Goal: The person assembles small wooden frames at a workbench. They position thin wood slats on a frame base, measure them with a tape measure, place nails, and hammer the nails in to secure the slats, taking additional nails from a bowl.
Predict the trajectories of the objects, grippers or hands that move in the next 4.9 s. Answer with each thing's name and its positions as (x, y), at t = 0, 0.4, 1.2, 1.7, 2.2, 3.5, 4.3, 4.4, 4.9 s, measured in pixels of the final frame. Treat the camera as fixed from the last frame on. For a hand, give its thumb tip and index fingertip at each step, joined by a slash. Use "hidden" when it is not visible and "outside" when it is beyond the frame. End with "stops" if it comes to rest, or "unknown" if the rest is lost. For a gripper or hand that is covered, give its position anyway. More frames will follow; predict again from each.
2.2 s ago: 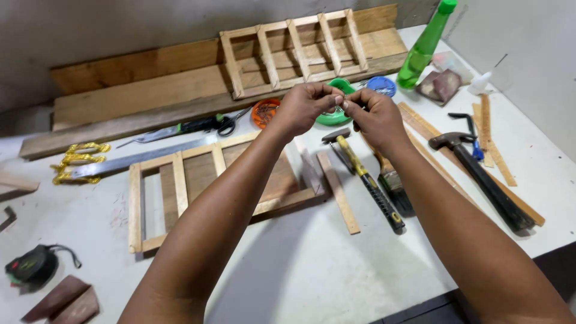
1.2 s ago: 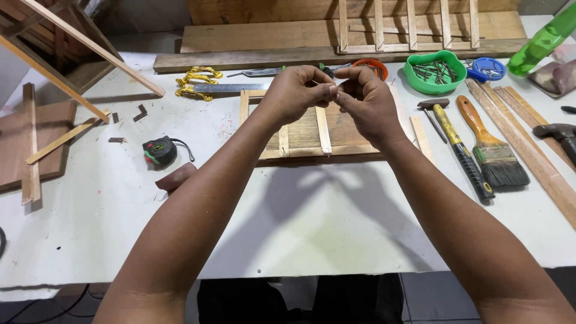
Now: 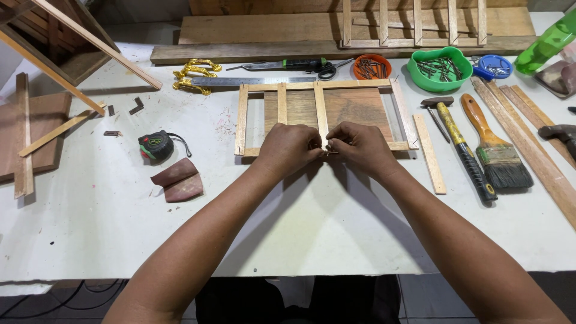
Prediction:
small yellow-and-black hammer: (461, 146) (461, 146) (461, 146) (461, 146) (452, 152) (387, 114) (384, 146) (386, 147) (391, 140)
left hand: (323, 152)/(315, 148) (321, 151)/(316, 147) (324, 154)/(317, 146) (410, 132)/(406, 122) (451, 136)/(450, 126) (383, 78)/(395, 68) (330, 164)/(324, 137) stops
right hand: (331, 142)/(331, 140) (329, 143)/(330, 141) (332, 145)/(329, 135) (415, 130)/(419, 124) (459, 139)/(466, 129) (399, 104)/(388, 97) (373, 148)/(365, 131) (374, 150)/(366, 133) (378, 142)/(371, 124)

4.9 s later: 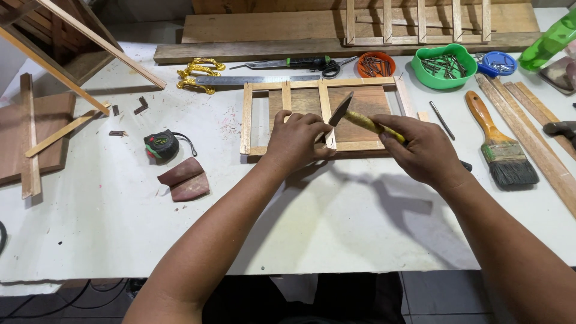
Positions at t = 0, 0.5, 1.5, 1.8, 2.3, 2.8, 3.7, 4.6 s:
small yellow-and-black hammer: (394, 134) (396, 132) (389, 141) (389, 151) (389, 146) (393, 144) (477, 148) (508, 157)
left hand: (335, 158)/(329, 132) (336, 158)/(328, 132) (334, 161)/(324, 137) (334, 161)/(327, 136) (334, 160)/(326, 137) (334, 160)/(326, 135) (416, 105)/(417, 91) (448, 122)/(444, 118)
right hand: (382, 136)/(375, 118) (383, 135)/(379, 113) (374, 140)/(366, 124) (374, 149)/(365, 134) (373, 144)/(364, 130) (376, 140)/(368, 121) (434, 143)/(441, 120) (467, 152)/(477, 145)

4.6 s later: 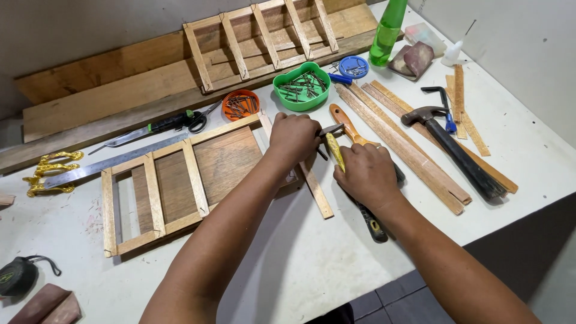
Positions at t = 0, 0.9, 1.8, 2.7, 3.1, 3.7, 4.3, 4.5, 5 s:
short thin wood slat: (313, 184) (313, 184) (313, 184) (313, 184) (313, 184) (316, 159) (278, 147) (248, 136) (227, 155)
partly built wooden frame: (197, 180) (197, 180) (207, 172) (191, 181) (186, 182) (192, 183) stops
left hand: (317, 140)/(314, 137) (308, 172)/(304, 166) (261, 196)/(257, 177) (223, 202)/(219, 204) (268, 196)/(266, 179) (281, 185)/(284, 184) (270, 151)/(258, 137) (248, 143)/(248, 128) (221, 147)/(223, 136)
right hand: (337, 168)/(345, 158) (319, 181)/(322, 175) (282, 185)/(280, 160) (258, 191)/(265, 171) (280, 191)/(286, 169) (324, 186)/(323, 169) (287, 174)/(286, 155) (256, 175)/(253, 150) (233, 167)/(229, 150)

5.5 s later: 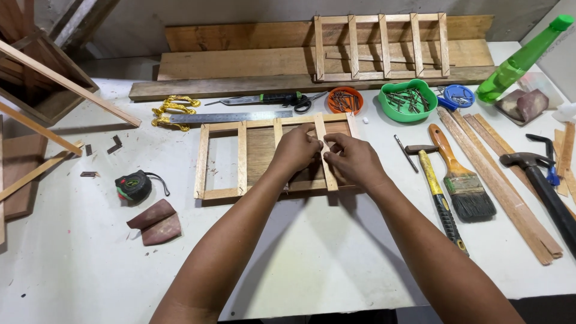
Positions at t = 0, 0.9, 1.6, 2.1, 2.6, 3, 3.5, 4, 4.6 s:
black-and-green tape measure: (133, 186) (133, 186) (133, 186) (152, 181) (158, 173) (232, 147) (326, 137) (343, 120) (365, 120)
left hand: (320, 145)/(317, 129) (320, 143)/(317, 131) (163, 180)/(160, 162) (105, 205)/(98, 188) (117, 183)/(118, 170) (206, 150)/(209, 143) (315, 133)/(311, 137) (319, 118)/(316, 118) (312, 122)/(307, 121)
right hand: (326, 155)/(328, 139) (323, 151)/(323, 135) (173, 188)/(166, 168) (130, 207)/(123, 172) (124, 199)/(129, 167) (199, 170)/(200, 137) (312, 145)/(314, 129) (330, 123)/(336, 114) (354, 120)/(360, 113)

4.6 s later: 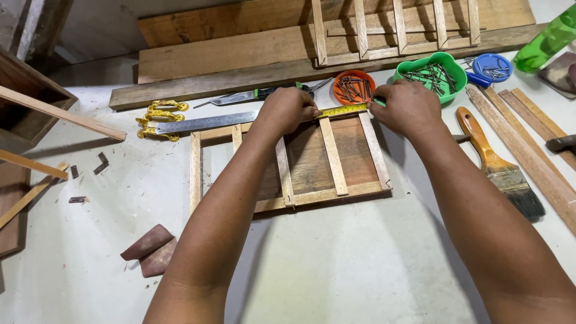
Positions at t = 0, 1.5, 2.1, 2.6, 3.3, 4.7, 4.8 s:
black-and-green tape measure: (383, 103) (407, 163) (325, 140) (337, 189) (348, 210) (84, 229) (60, 243)
left hand: (320, 114)/(313, 112) (328, 177)/(319, 173) (254, 146)/(252, 145) (304, 117)/(310, 115) (321, 108)/(324, 107) (71, 238)/(60, 222) (50, 252)/(40, 237)
right hand: (370, 106)/(377, 96) (400, 172)/(404, 165) (313, 148)/(319, 139) (317, 179)/(323, 169) (334, 204)/(340, 197) (90, 257)/(60, 223) (72, 266)/(41, 236)

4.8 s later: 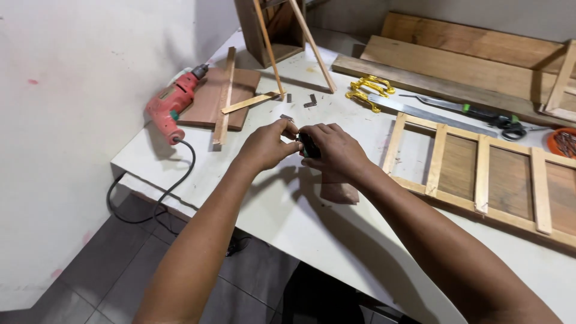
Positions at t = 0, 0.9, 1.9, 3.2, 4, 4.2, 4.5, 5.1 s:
short thin wood slat: (541, 190) (541, 190) (554, 202) (549, 199) (564, 201) outside stops
black-and-green tape measure: (310, 145) hidden (311, 167) stops
left hand: (300, 147)/(293, 134) (315, 138)/(315, 128) (538, 162)/(556, 156) (540, 162)/(536, 156) (553, 160)/(547, 149) (569, 174)/(566, 158) (547, 195)/(546, 178) outside
right hand: (305, 164)/(303, 134) (320, 159)/(323, 129) (569, 251)/outside (560, 241)/(563, 224) (572, 241)/outside (560, 233)/(574, 210) (538, 228)/(549, 203) outside

